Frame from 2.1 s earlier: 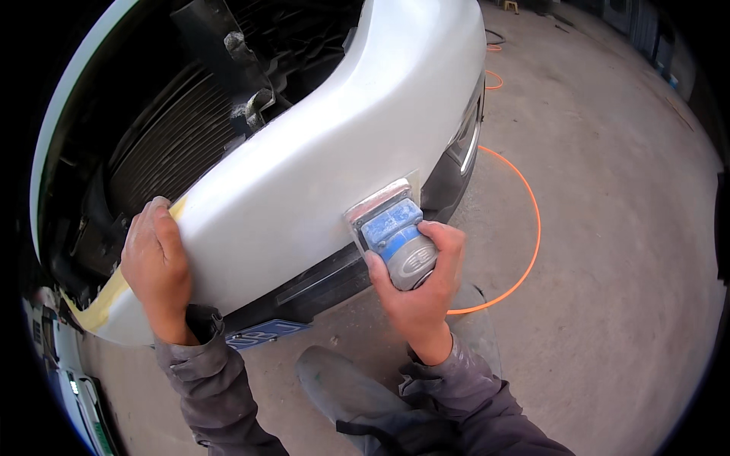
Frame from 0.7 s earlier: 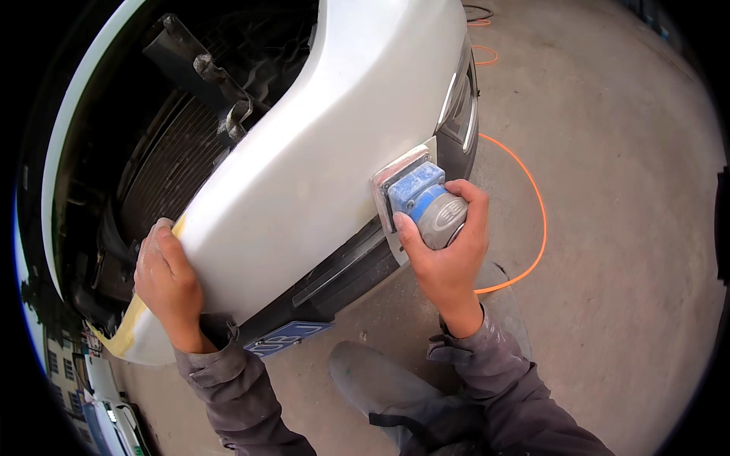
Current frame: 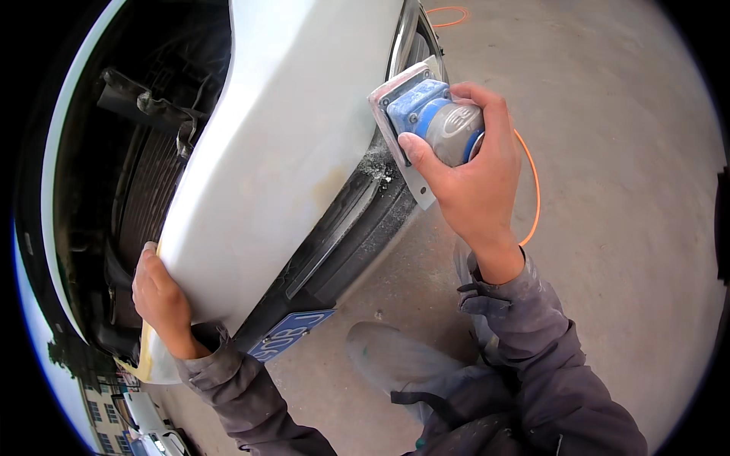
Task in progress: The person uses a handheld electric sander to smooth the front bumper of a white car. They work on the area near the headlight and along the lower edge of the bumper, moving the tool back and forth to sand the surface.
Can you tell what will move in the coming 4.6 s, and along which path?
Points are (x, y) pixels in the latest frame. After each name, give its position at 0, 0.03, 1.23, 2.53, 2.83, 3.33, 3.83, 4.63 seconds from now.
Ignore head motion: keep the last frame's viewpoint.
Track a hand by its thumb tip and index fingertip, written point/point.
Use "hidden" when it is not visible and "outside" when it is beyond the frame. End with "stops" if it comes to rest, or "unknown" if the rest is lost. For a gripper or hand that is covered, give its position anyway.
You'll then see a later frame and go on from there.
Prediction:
blue and grey handheld sander: (430, 123) (443, 111) (520, 297) (436, 253) (427, 264) (447, 243) (421, 215) (427, 211)
orange air hose: (537, 188) (539, 204) (479, 189) (530, 86) (531, 56) (526, 29) (472, 8) (466, 15)
left hand: (149, 259)/(150, 247) (149, 259)/(151, 247) (146, 261)/(150, 253) (438, 292)/(444, 248) (430, 299)/(435, 252) (447, 289)/(422, 247) (422, 265)/(406, 227) (420, 250)/(413, 222)
right hand: (415, 139)/(460, 94) (430, 122)/(476, 81) (547, 254)/(504, 256) (451, 272)/(429, 286) (466, 292)/(439, 298) (464, 242)/(443, 220) (433, 206)/(413, 187) (435, 197)/(416, 179)

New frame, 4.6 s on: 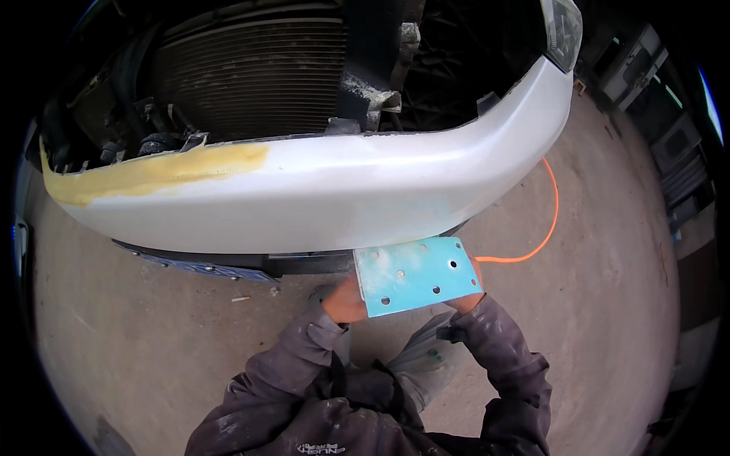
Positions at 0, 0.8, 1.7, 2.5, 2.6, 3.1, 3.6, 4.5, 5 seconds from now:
blue and grey handheld sander: (413, 278) (414, 274) (434, 270) (433, 277) (443, 280) (397, 319) (361, 269) (407, 270) (430, 261)
orange air hose: (557, 211) (559, 217) (565, 210) (541, 221) (541, 222) (513, 257) (454, 270) (454, 260) (474, 259)
left hand: (387, 298)/(394, 273) (406, 308)/(401, 274) (428, 301)/(424, 276) (446, 298)/(439, 302) (454, 300)/(444, 303) (411, 347)/(395, 331) (389, 318)/(352, 284) (411, 316)/(385, 277) (434, 312)/(407, 275)
right hand: (426, 275)/(427, 254) (418, 289)/(420, 253) (437, 285)/(443, 245) (449, 303)/(450, 278) (449, 299)/(452, 269) (400, 351)/(410, 317) (359, 308)/(353, 280) (380, 312)/(379, 275) (408, 304)/(406, 270)

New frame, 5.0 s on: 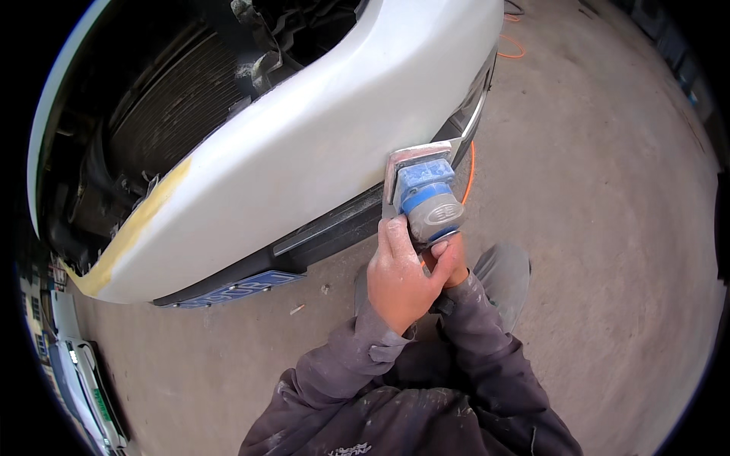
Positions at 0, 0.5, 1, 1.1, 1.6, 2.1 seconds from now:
blue and grey handheld sander: (425, 194) (417, 186) (395, 194) (455, 167) (505, 279) (490, 295)
orange air hose: (472, 173) (479, 183) (489, 195) (496, 176) (460, 229) (455, 249)
left hand: (450, 247)/(404, 217) (450, 230)/(401, 210) (435, 235)/(387, 218) (482, 217)/(442, 194) (467, 346)/(467, 315) (462, 344)/(453, 337)
right hand: (419, 248)/(409, 214) (413, 235)/(402, 212) (399, 241)/(391, 219) (448, 216)/(440, 203) (491, 327)/(483, 294) (490, 305)/(507, 293)

